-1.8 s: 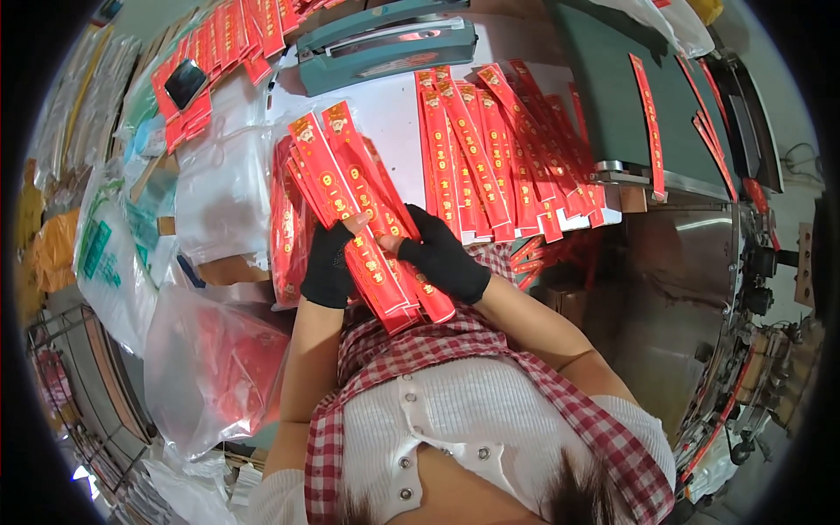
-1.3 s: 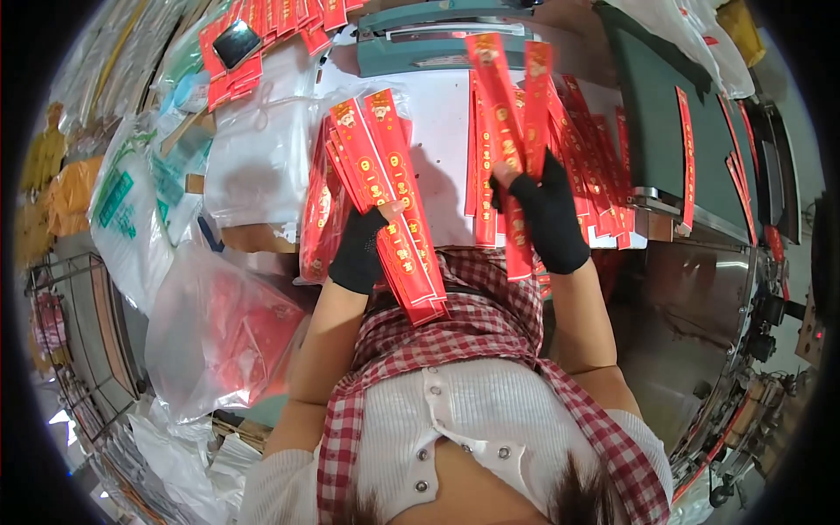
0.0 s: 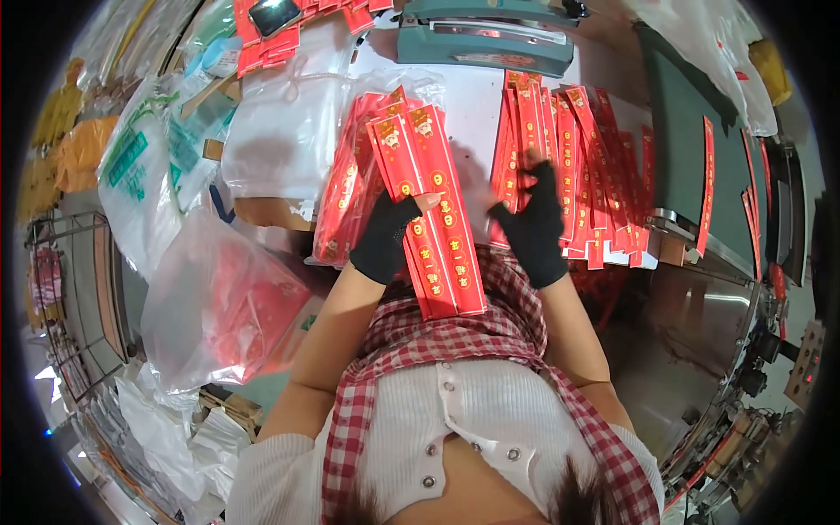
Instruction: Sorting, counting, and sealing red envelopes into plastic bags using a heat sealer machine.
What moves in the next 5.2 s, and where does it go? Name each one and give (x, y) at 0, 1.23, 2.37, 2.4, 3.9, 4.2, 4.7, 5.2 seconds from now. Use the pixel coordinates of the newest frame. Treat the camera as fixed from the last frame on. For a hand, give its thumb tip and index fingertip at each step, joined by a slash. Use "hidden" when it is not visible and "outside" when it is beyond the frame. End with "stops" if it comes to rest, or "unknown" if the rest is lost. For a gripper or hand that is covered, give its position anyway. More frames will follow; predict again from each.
bunch of long red envelopes: (428, 210) (428, 208) (416, 207) (416, 208) (434, 207) (412, 204) hidden hidden
left hand: (431, 200)/(436, 177) (429, 205)/(430, 183) (427, 210)/(431, 195) (428, 210)/(432, 196) (423, 220)/(434, 200) (422, 209)/(432, 200) (460, 185)/(446, 157) (445, 211)/(441, 183)
right hand: (482, 201)/(515, 166) (467, 204)/(464, 189) (470, 209)/(476, 183) (478, 204)/(489, 176) (446, 234)/(467, 197) (509, 180)/(551, 150) (518, 177)/(548, 148) (362, 15)/outside

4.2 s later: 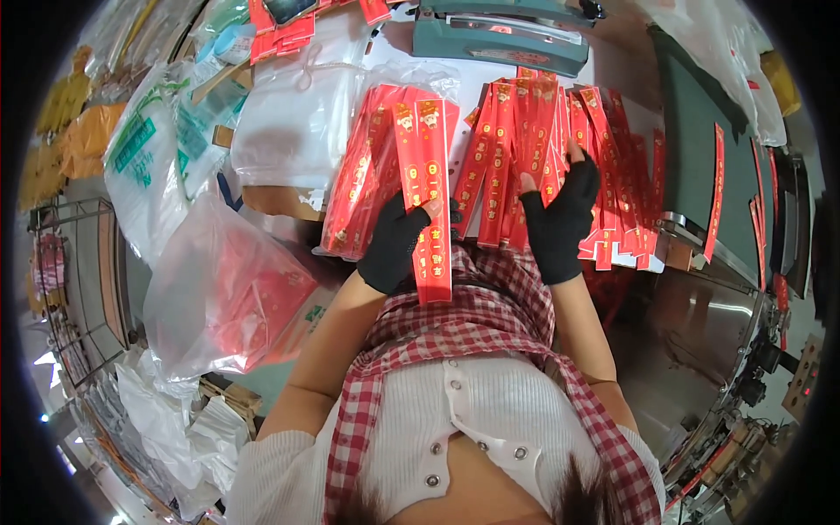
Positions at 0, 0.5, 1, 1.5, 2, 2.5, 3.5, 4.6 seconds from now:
bunch of long red envelopes: hidden hidden hidden outside outside (446, 184) (460, 196) (464, 200)
left hand: (437, 202)/(446, 194) (476, 180)/(463, 151) (459, 206)/(456, 177) (430, 216)/(430, 196) (399, 145)/(401, 122) (445, 179)/(455, 168) (465, 209)/(467, 187) (451, 209)/(456, 194)
right hand: (524, 177)/(568, 149) (534, 175)/(564, 147) (383, 7)/outside outside (398, 37)/(406, 14) (466, 216)/(467, 205) (483, 223)/(498, 201) (487, 219)/(485, 206)

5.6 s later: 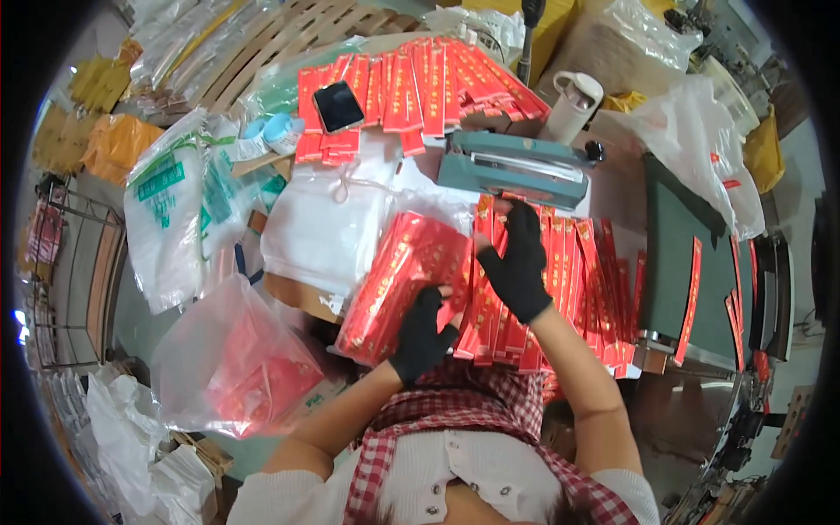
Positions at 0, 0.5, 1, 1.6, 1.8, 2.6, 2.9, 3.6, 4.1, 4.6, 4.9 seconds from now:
large pile of long red envelopes: (558, 282) (558, 282) (558, 282) (558, 282) (558, 282) (558, 282) (533, 287) (493, 331) (495, 295) (549, 260) (536, 249)
small bunch of long red envelopes: hidden (433, 78) (466, 72) (447, 240) (443, 244) (414, 273) hidden hidden hidden hidden hidden
left hand: (458, 317)/(446, 289) (451, 320)/(448, 304) (447, 305)/(448, 294) (441, 247)/(452, 238) (438, 248)/(446, 238) (424, 263)/(436, 256) (510, 296)/(471, 251) (512, 305)/(510, 288) (514, 268)/(510, 257) (554, 319)/(535, 195) (551, 279)/(515, 188)
right hand: (483, 229)/(502, 202) (420, 88)/(447, 77) (463, 76)/(461, 79) (479, 251)/(469, 249) (452, 272)/(455, 255) (443, 303)/(444, 313) (598, 278)/(622, 275) (525, 329)/(518, 299) (518, 280)/(515, 255) (552, 329)/(596, 213) (531, 296)/(573, 210)

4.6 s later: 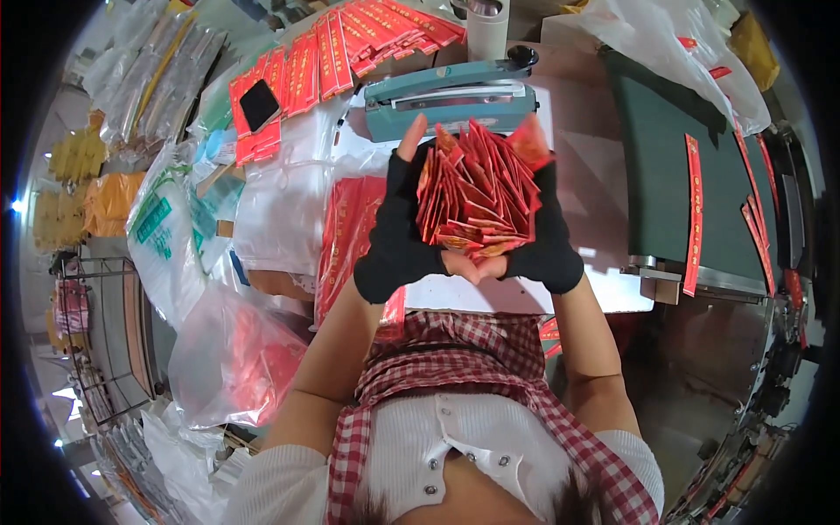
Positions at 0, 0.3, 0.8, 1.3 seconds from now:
large pile of long red envelopes: (478, 194) (469, 184) (438, 259) (405, 294)
left hand: (475, 263)/(429, 129) (477, 216)/(422, 127) (438, 264)/(450, 218) (382, 249)/(414, 205)
right hand: (474, 276)/(516, 126) (454, 240)/(489, 131) (420, 270)/(448, 131) (394, 243)/(387, 173)

